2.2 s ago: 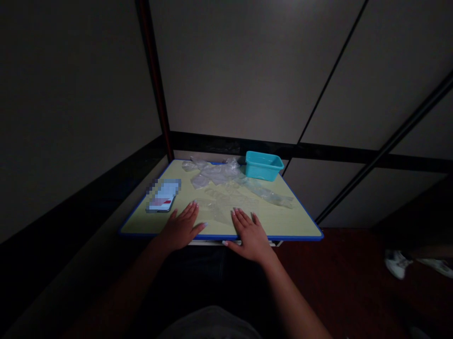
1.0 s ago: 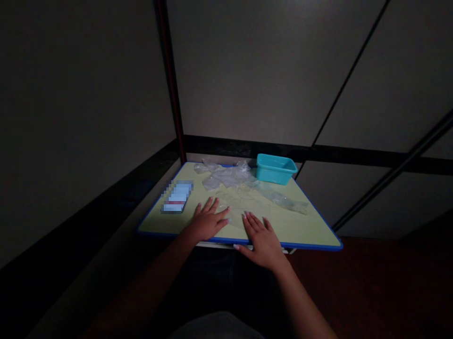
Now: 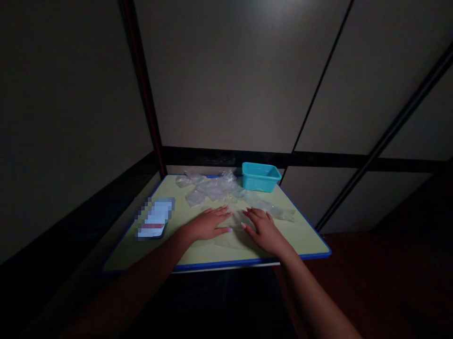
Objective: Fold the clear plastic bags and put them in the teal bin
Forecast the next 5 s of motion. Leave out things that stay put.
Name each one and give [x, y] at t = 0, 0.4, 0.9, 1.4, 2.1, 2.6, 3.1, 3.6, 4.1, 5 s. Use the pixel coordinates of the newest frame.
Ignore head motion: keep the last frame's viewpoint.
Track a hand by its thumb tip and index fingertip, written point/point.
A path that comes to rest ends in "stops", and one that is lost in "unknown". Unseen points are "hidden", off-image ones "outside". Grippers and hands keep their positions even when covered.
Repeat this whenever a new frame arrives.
left hand: [229, 231]/[232, 215] [228, 243]/[235, 222] [228, 243]/[236, 222] [229, 242]/[236, 222] [229, 241]/[236, 222] [224, 219]/[226, 211] [225, 226]/[231, 220] [225, 228]/[229, 225] stops
right hand: [244, 226]/[242, 213] [236, 205]/[239, 207] [231, 209]/[236, 209] [235, 209]/[236, 209] [234, 208]/[235, 208] [232, 211]/[233, 211] [234, 207]/[238, 211] [243, 209]/[246, 209] [256, 214]/[250, 213] [242, 214]/[251, 209]

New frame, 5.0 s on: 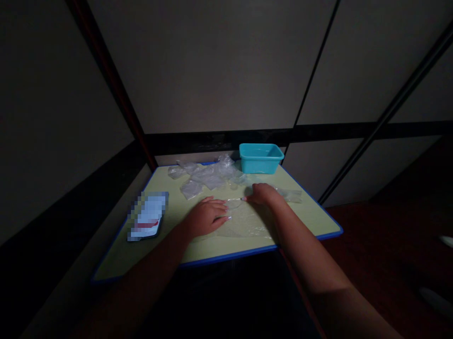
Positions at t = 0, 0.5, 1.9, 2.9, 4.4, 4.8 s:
left hand: [226, 218]/[230, 217] [226, 218]/[229, 217] [226, 217]/[229, 218] [234, 223]/[238, 204] [233, 224]/[238, 206] [233, 224]/[238, 208]
right hand: [243, 200]/[253, 193] [254, 199]/[262, 187] [252, 168]/[237, 177] [248, 169]/[232, 178] stops

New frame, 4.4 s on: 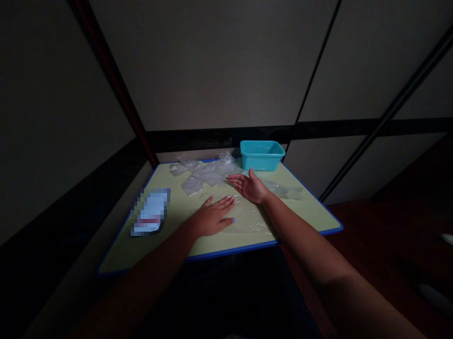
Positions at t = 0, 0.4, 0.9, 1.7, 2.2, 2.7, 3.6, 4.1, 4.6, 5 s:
left hand: [234, 220]/[238, 203] [234, 220]/[238, 204] [221, 203]/[229, 189] [212, 189]/[221, 186] [194, 180]/[214, 181] [222, 199]/[229, 195] [229, 219]/[233, 203] [240, 255]/[244, 218] [237, 239]/[241, 219] [219, 231]/[229, 219]
right hand: [247, 166]/[232, 177] [249, 166]/[232, 176] [253, 164]/[235, 173] [239, 225]/[233, 202] [247, 259]/[246, 216] [261, 252]/[256, 218] [266, 248]/[254, 234] [267, 243]/[257, 235] [271, 241]/[260, 234] [277, 239]/[267, 232]

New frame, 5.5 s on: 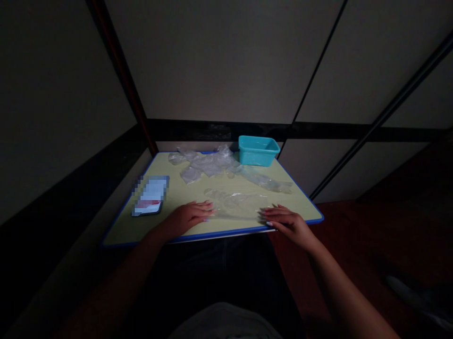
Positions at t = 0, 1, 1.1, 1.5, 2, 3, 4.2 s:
left hand: [207, 219]/[215, 213] [213, 192]/[214, 193] [214, 191]/[214, 192] [216, 189]/[215, 191] [234, 199]/[236, 181] [230, 204]/[232, 193] [228, 190]/[227, 192]
right hand: [269, 223]/[262, 219] [263, 196]/[266, 202] [263, 196]/[266, 202] [263, 199]/[266, 203] [262, 198]/[263, 202] [262, 198]/[261, 197] [262, 198]/[261, 197]

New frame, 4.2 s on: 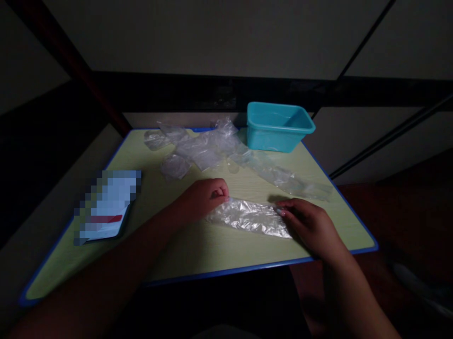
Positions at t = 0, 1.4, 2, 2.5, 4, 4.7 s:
right hand: [280, 211]/[277, 207] [279, 202]/[278, 202] [279, 201]/[277, 200] [285, 202]/[282, 195] [251, 199]/[244, 197] [266, 199]/[269, 202]

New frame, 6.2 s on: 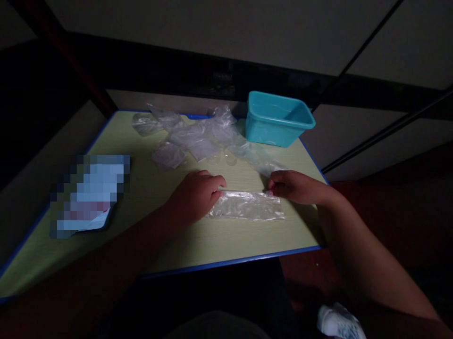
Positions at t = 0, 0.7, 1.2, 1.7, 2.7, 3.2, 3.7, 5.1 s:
left hand: [221, 192]/[223, 191] [220, 193]/[222, 191] [220, 192]/[221, 188] [219, 181]/[216, 187] [221, 190]/[218, 196] [224, 192]/[215, 196] [234, 212]/[240, 188] [241, 264]/[243, 196]
right hand: [267, 193]/[270, 196] [266, 192]/[270, 193] [265, 192]/[270, 187] [265, 191]/[269, 188] [265, 192]/[269, 188] [264, 191]/[269, 188] [264, 191]/[270, 188] [256, 208]/[252, 184]

